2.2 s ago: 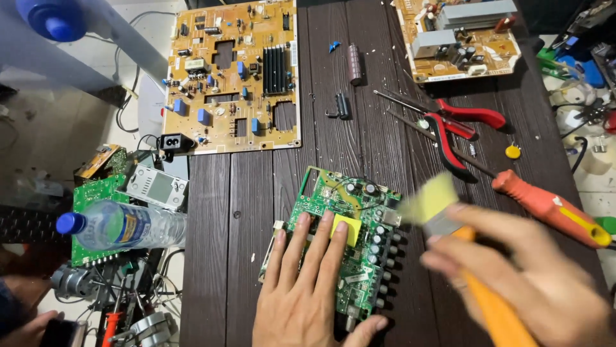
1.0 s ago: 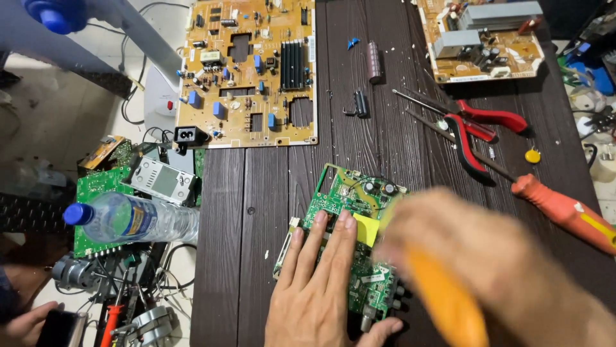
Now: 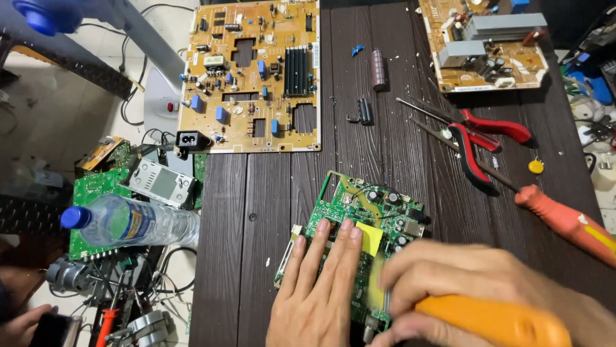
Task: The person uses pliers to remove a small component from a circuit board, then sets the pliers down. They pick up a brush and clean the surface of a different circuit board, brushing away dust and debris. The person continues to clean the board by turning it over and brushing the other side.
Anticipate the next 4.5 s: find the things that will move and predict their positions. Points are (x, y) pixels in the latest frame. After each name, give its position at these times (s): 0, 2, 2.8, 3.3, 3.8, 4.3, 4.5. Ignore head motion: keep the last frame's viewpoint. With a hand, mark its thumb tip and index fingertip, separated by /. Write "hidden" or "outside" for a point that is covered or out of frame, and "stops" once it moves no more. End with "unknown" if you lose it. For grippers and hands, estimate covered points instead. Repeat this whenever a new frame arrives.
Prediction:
green circuit board with yellow transformer: (358, 248) (355, 236) (349, 223) (369, 227) (354, 228) (366, 234) (371, 232)
paintbrush with orange handle: (460, 312) (342, 266) (400, 227) (372, 253) (366, 269) (424, 272) (450, 346)
left hand: (407, 340)/(355, 231) (333, 288)/(269, 230) (335, 291)/(245, 238) (347, 282)/(293, 240) (345, 284)/(295, 247) stops
right hand: (403, 328)/(399, 321) (300, 286)/(305, 276) (355, 258)/(368, 274) (333, 251)/(332, 250) (333, 247)/(338, 243) (384, 295)/(376, 285) outside/(404, 346)

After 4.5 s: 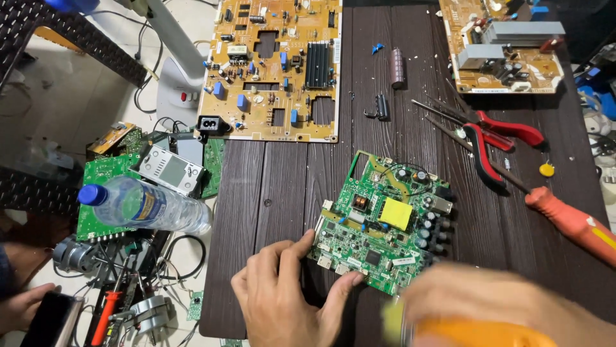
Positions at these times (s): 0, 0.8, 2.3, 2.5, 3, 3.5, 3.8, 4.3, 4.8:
green circuit board with yellow transformer: (384, 225) (384, 247) (388, 249) (388, 252) (386, 248) stops
paintbrush with orange handle: (462, 332) (441, 325) (452, 344) (492, 311) (486, 315) (481, 318) (479, 320) (510, 300) (539, 253)
left hand: (358, 271)/(309, 236) (341, 282)/(313, 223) (404, 334)/(329, 220) (404, 322)/(333, 221) (405, 311)/(337, 222) (405, 308)/(333, 220) (405, 317)/(335, 222) stops
right hand: (436, 342)/(415, 331) outside outside/(419, 320) (437, 312)/(435, 289) unknown

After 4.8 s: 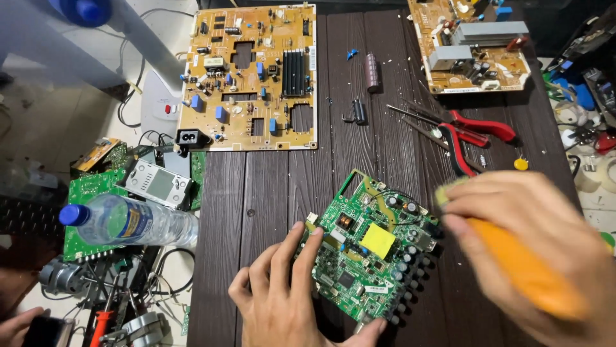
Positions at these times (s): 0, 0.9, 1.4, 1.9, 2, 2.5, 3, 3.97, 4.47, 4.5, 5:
paintbrush with orange handle: (505, 251) (497, 237) (395, 210) (409, 241) (387, 221) (374, 302) (465, 331) (476, 329) (429, 333) (414, 338) (495, 289)
left hand: (388, 321)/(314, 231) (390, 317)/(320, 231) (390, 322)/(318, 233) (389, 318)/(293, 228) (390, 319)/(284, 230) (389, 321)/(284, 233) (386, 318)/(284, 230) stops
right hand: (445, 233)/(437, 231) (456, 234)/(433, 220) (410, 196)/(365, 200) (362, 243)/(340, 240) (381, 220)/(354, 201) (353, 289)/(333, 270) (439, 326)/(402, 303) (462, 323)/(451, 318) (442, 315)/(423, 277) (444, 341)/(422, 316) (467, 301)/(463, 249)

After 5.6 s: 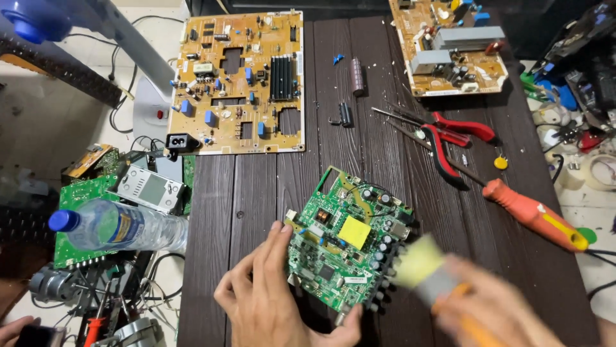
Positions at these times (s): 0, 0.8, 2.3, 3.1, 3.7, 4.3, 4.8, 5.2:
green circuit board with yellow transformer: (345, 242) (340, 259) (336, 255) (335, 249) (342, 244) (334, 112) (331, 86) (344, 75)
paintbrush with orange handle: (462, 310) (391, 331) (411, 311) (455, 277) (489, 275) (482, 52) (453, 79) (487, 89)
left hand: (357, 308)/(283, 226) (327, 316)/(300, 223) (322, 305)/(301, 221) (325, 304)/(303, 223) (363, 322)/(302, 215) (319, 185)/(322, 34) (291, 118)/(267, 50) (322, 61)/(299, 36)
right hand: (438, 318)/(432, 275) (417, 327)/(403, 296) (417, 270)/(415, 293) (436, 255)/(428, 250) (463, 265)/(446, 235) (448, 41)/(442, 31) (407, 80)/(409, 63) (432, 71)/(442, 65)

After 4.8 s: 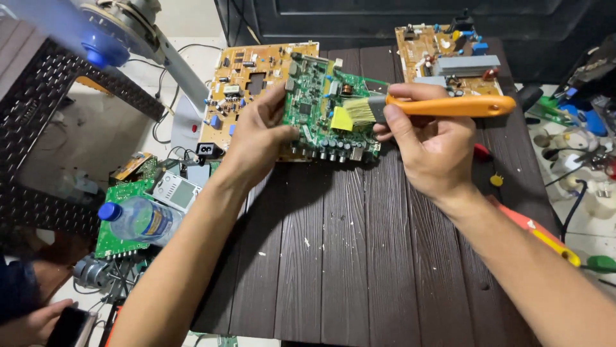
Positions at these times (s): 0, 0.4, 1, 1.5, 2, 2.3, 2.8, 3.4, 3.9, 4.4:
green circuit board with yellow transformer: (334, 110) (344, 101) (336, 112) (340, 113) (340, 114) (341, 116) (342, 113) (341, 110) (341, 115) (343, 109)
paintbrush with orange handle: (428, 107) (453, 116) (427, 123) (428, 130) (428, 121) (425, 130) (422, 145) (413, 151) (425, 154) (418, 153)
left hand: (298, 135)/(282, 79) (323, 89)/(308, 68) (307, 91)/(298, 106) (309, 92)/(311, 85) (309, 95)/(312, 94) (309, 96)/(303, 111) (312, 97)/(303, 113) (309, 95)/(311, 100) (307, 95)/(306, 106) (305, 91)/(309, 90)
right hand: (389, 107)/(392, 93) (408, 100)/(416, 95) (392, 114)/(399, 105) (388, 116)/(391, 110) (393, 114)/(401, 113) (389, 118)/(392, 121) (388, 138)/(380, 135) (382, 138)/(373, 132) (388, 127)/(375, 123) (384, 142)/(373, 144)

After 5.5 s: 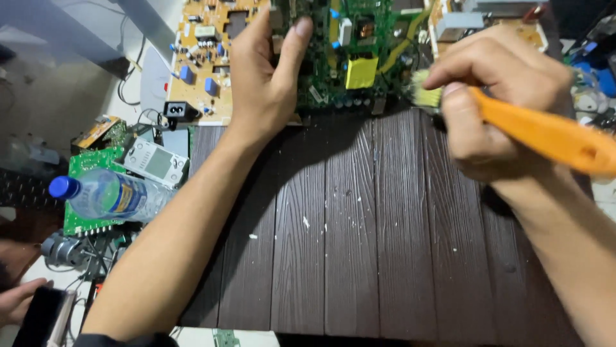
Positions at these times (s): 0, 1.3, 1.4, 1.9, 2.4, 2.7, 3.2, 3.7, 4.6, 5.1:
green circuit board with yellow transformer: (354, 54) (356, 57) (356, 56) (354, 44) (352, 47) (352, 51) (350, 49) (350, 51) (344, 38) (364, 57)
paintbrush with orange handle: (505, 118) (446, 98) (452, 90) (450, 93) (442, 94) (448, 88) (457, 78) (455, 90) (511, 51) (496, 46)
left hand: (306, 24)/(307, 27) (309, 26)/(306, 41) (309, 27)/(308, 42) (303, 22)/(307, 34) (298, 20)/(304, 17) (298, 21)/(305, 28) (294, 20)/(301, 5) (293, 19)/outside (290, 13)/(291, 34) (308, 46)/(307, 54)
right hand: (451, 87)/(431, 93) (411, 78)/(423, 76) (415, 72)/(423, 72) (411, 73)/(412, 73) (397, 72)/(417, 29) (398, 73)/(420, 43) (396, 72)/(427, 36) (400, 59)/(421, 53) (456, 33)/(459, 14) (438, 46)/(453, 61)

